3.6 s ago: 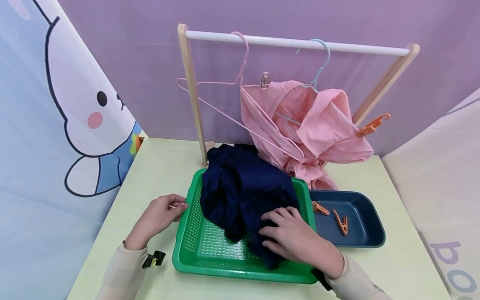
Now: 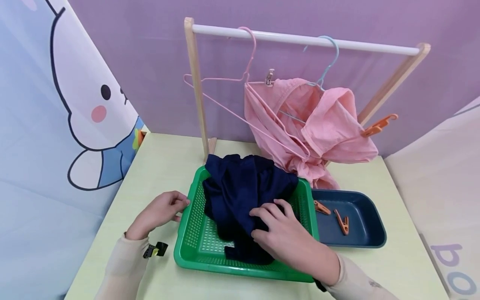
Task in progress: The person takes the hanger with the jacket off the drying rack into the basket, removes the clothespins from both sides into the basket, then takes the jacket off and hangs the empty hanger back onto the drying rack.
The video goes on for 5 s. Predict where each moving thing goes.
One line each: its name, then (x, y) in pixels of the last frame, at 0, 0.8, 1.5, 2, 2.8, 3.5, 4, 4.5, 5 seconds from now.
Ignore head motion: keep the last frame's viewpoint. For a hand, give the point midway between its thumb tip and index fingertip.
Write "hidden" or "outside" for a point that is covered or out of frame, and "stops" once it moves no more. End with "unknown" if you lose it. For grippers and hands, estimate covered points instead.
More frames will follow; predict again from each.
right hand: (252, 239) (254, 239) (276, 170) (273, 175) (258, 215) (252, 258) (261, 214) (267, 170) (265, 167)

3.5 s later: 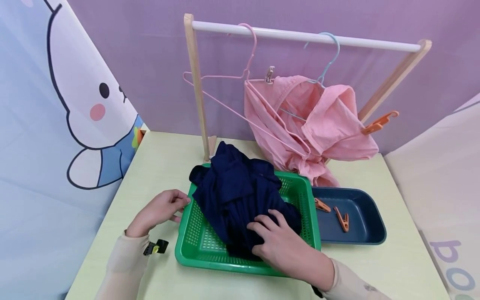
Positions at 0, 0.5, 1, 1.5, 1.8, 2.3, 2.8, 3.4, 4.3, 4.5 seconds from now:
navy blue garment: (241, 198) (240, 200) (246, 201) (246, 201) (246, 201) (241, 206) (239, 211) (237, 210) (236, 217) (237, 216)
right hand: (253, 256) (261, 212) (267, 168) (265, 165) (264, 170) (265, 202) (272, 238) (254, 213) (240, 220) (240, 219)

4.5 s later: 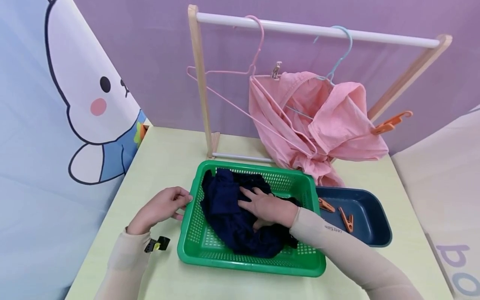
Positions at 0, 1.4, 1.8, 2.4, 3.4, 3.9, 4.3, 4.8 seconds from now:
navy blue garment: (240, 215) (259, 216) stops
pink jacket: (314, 123) (314, 123) (314, 123) (314, 123) (319, 121) (334, 119) (341, 133) (360, 150)
light blue hanger: (330, 77) (330, 77) (330, 77) (330, 77) (341, 72) (372, 71) (399, 105) (428, 130)
orange clothespin: (390, 123) (390, 123) (390, 123) (390, 123) (403, 123) (434, 130) (463, 161) outside
pale gray clothespin: (277, 71) (277, 71) (277, 71) (277, 71) (284, 66) (307, 58) (328, 93) (338, 123)
left hand: (190, 199) (192, 193) (208, 187) (250, 171) (266, 163) (264, 156) (270, 131) (304, 115)
right hand: (243, 217) (282, 203) (327, 176) (381, 136) (395, 133) (422, 139) (447, 163) (464, 174)

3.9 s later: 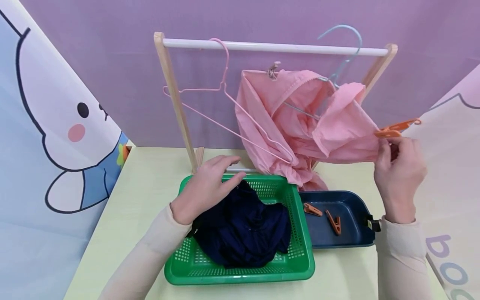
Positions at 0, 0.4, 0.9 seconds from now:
pink jacket: (306, 125) (315, 138) (331, 154)
light blue hanger: (333, 79) (361, 109) (386, 131)
orange clothespin: (395, 129) (425, 156) (442, 167)
pale gray clothespin: (274, 71) (297, 102) (309, 130)
left hand: (241, 167) (243, 143) (274, 124)
right hand: (387, 138) (413, 158) (429, 168)

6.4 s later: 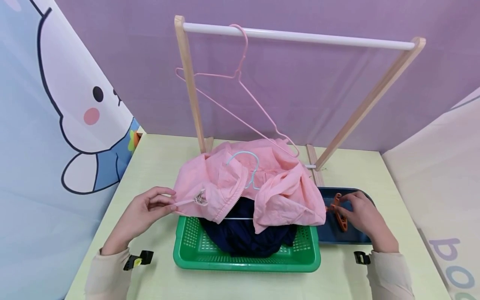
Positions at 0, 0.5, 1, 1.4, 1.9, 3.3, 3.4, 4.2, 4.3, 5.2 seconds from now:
pink jacket: (251, 182) (251, 182) (251, 182) (251, 181) (256, 176) (259, 175) (261, 174) (251, 181) stops
light blue hanger: (253, 182) (253, 182) (254, 182) (253, 182) (254, 176) (255, 168) (258, 166) (253, 180) stops
orange clothespin: (335, 202) (330, 213) stops
pale gray clothespin: (200, 197) (200, 197) (200, 197) (200, 197) (200, 197) (209, 203) (213, 203) (291, 197) (314, 191) (344, 204)
right hand: (338, 207) (336, 203) (313, 198) (260, 208) (207, 197) (213, 201) (218, 203) (300, 200) (322, 198) (347, 205)

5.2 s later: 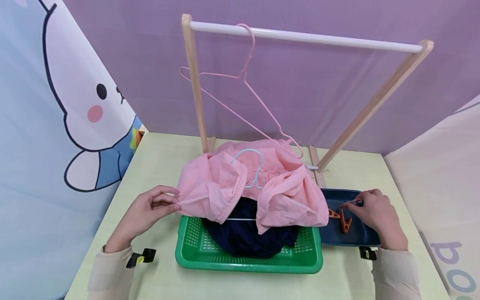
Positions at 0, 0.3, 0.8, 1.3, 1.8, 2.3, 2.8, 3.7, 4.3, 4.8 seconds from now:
light blue hanger: (257, 181) (256, 181) (256, 181) (257, 180) (260, 179) (261, 181) (259, 182) (247, 184) (228, 180) (217, 172)
left hand: (177, 201) (177, 201) (177, 200) (181, 199) (197, 192) (216, 189) (222, 186) (209, 185) (192, 180) (184, 176)
right hand: (350, 207) (351, 203) (315, 205) (300, 208) (300, 206) (300, 206) (299, 205) (274, 195) (302, 204) (321, 209)

